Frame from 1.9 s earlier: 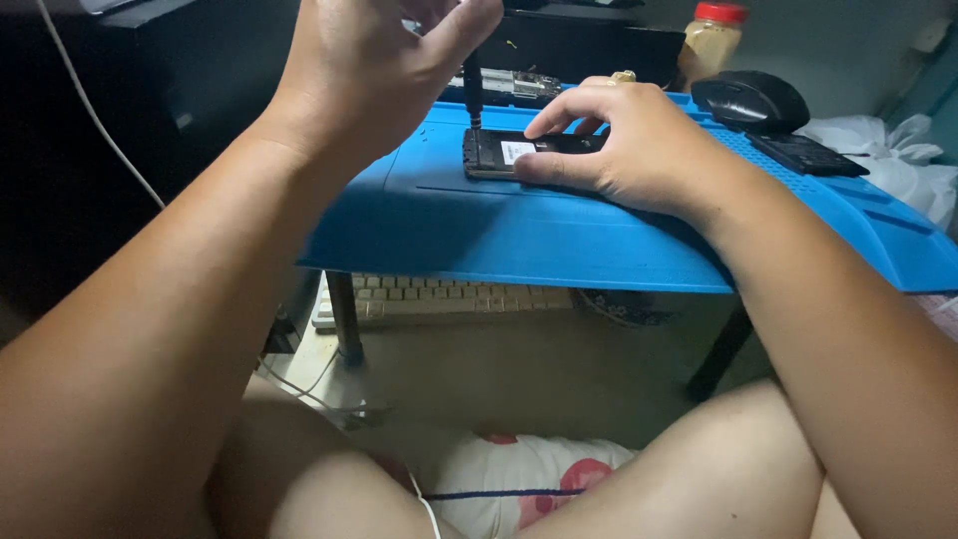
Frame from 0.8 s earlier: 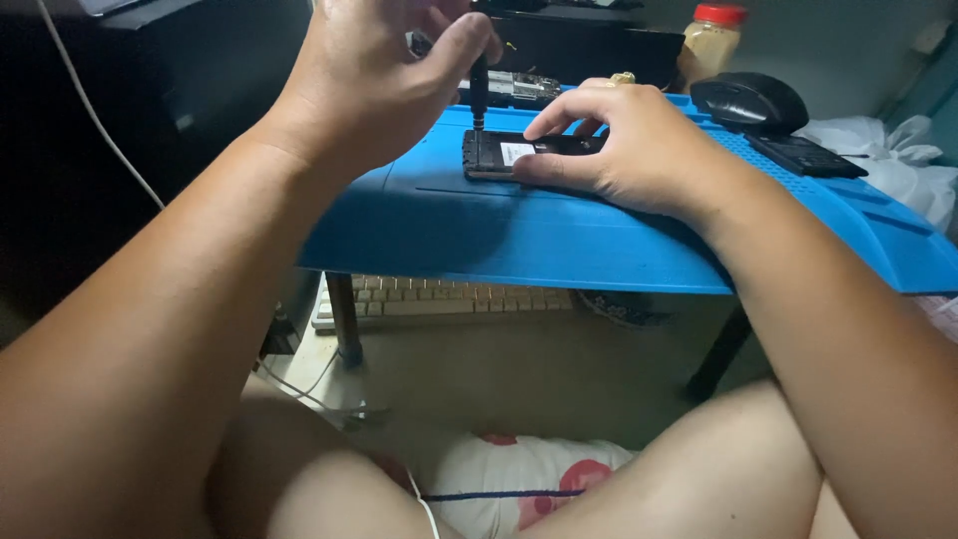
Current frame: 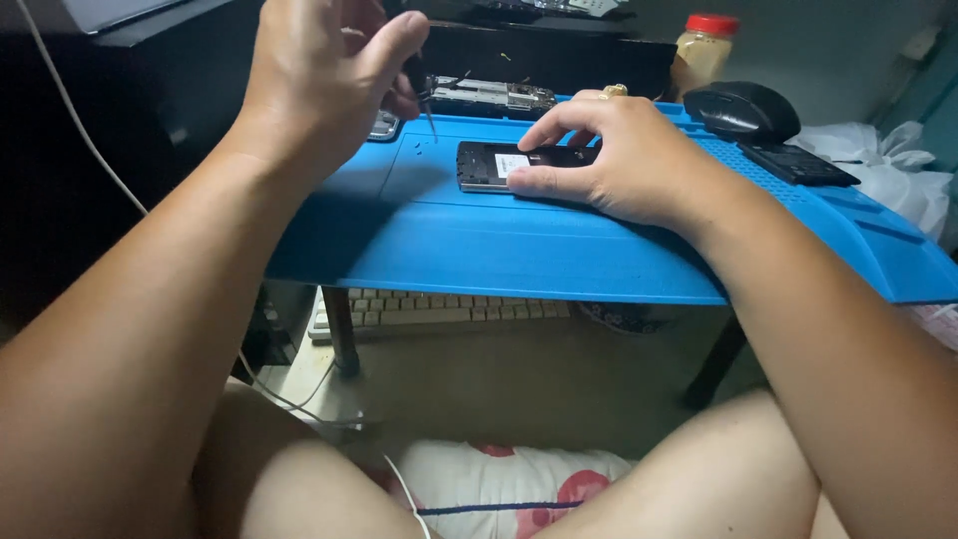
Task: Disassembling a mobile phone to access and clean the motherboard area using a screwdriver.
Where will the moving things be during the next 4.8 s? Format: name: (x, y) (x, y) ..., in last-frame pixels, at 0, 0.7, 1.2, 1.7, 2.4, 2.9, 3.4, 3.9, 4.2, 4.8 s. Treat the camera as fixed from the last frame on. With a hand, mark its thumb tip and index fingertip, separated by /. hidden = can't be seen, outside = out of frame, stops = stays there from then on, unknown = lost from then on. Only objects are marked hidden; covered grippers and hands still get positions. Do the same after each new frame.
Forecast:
black precision screwdriver: (415, 67) (395, 80) (437, 84) (444, 86) (451, 48) (439, 47) (455, 39) (406, 97) (320, 159) (465, 20)
left hand: (426, 24)/(406, 41) (398, 19)/(388, 22) (448, 38)/(431, 62) (460, 53)/(437, 73) (456, 40)/outside (462, 43)/outside (464, 42)/outside (422, 113)/(412, 18) (331, 160)/(321, 74) (475, 16)/outside
right hand: (513, 186)/(521, 157) (513, 188)/(518, 151) (511, 183)/(524, 153) (511, 179)/(522, 154) (511, 182)/(522, 152) (509, 181)/(521, 150) (505, 171)/(521, 142) (479, 214)/(492, 174) (395, 265)/(418, 216) (504, 168)/(525, 125)

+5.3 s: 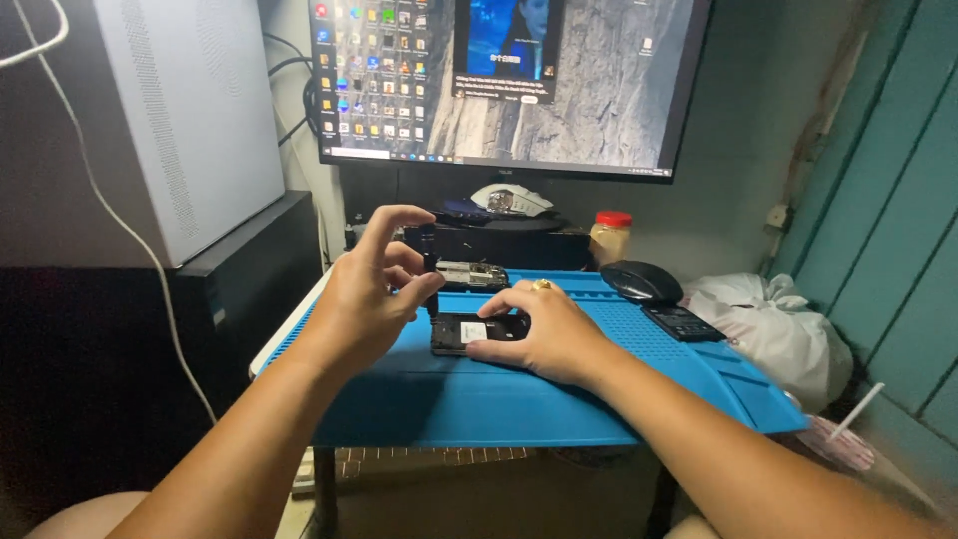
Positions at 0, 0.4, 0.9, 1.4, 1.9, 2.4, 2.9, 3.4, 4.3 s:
black precision screwdriver: (430, 274) (433, 274) (439, 279) (425, 279) (428, 278) (420, 280) (365, 267) (359, 267) (383, 268)
left hand: (433, 285)/(428, 218) (433, 286)/(431, 218) (438, 281)/(442, 229) (435, 273)/(423, 225) (439, 278)/(427, 223) (431, 301)/(414, 216) (385, 273)/(361, 265) (378, 265)/(355, 259) (399, 273)/(390, 258)

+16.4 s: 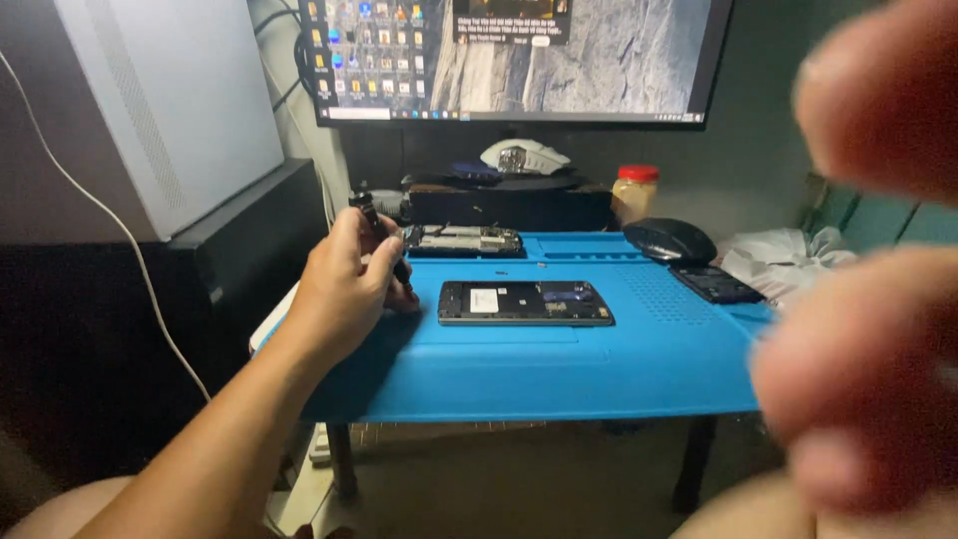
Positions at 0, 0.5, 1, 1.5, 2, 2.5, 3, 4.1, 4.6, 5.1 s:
black precision screwdriver: (385, 244) (381, 244) (387, 242) (384, 211) (359, 226) (354, 223) (392, 218) (480, 232) (488, 235) (507, 228)
left hand: (395, 239)/(396, 238) (395, 239)/(393, 236) (403, 251)/(401, 227) (407, 220)/(399, 191) (382, 237)/(326, 162) (378, 236)/(328, 158) (413, 232)/(372, 158) (488, 243)/(469, 167) (489, 249)/(483, 168) (510, 246)/(517, 165)

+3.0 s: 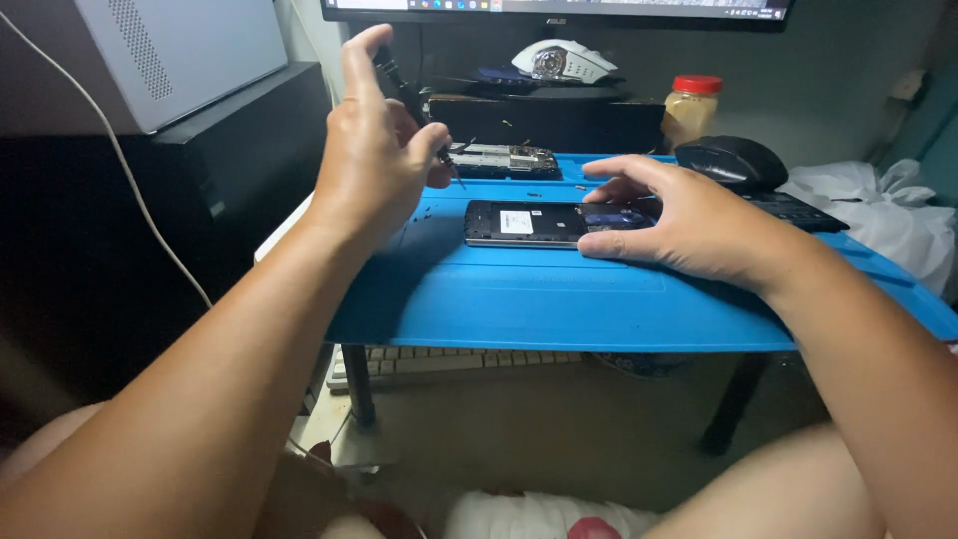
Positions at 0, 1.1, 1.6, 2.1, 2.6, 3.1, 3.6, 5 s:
black precision screwdriver: (418, 114) (521, 136) (530, 139) (554, 130) (552, 134) (550, 131) stops
left hand: (442, 133)/(394, 34) (530, 149)/(512, 51) (532, 156)/(529, 52) (556, 153)/(574, 45) (550, 152)/(569, 47) (545, 142)/(564, 44) (547, 148)/(566, 43) (544, 140)/(558, 43)
right hand: (585, 245)/(584, 170) (565, 255)/(556, 177) (566, 255)/(557, 175) (565, 254)/(560, 186) (566, 254)/(560, 183) (567, 256)/(561, 180) (566, 255)/(561, 185) (567, 254)/(558, 194)

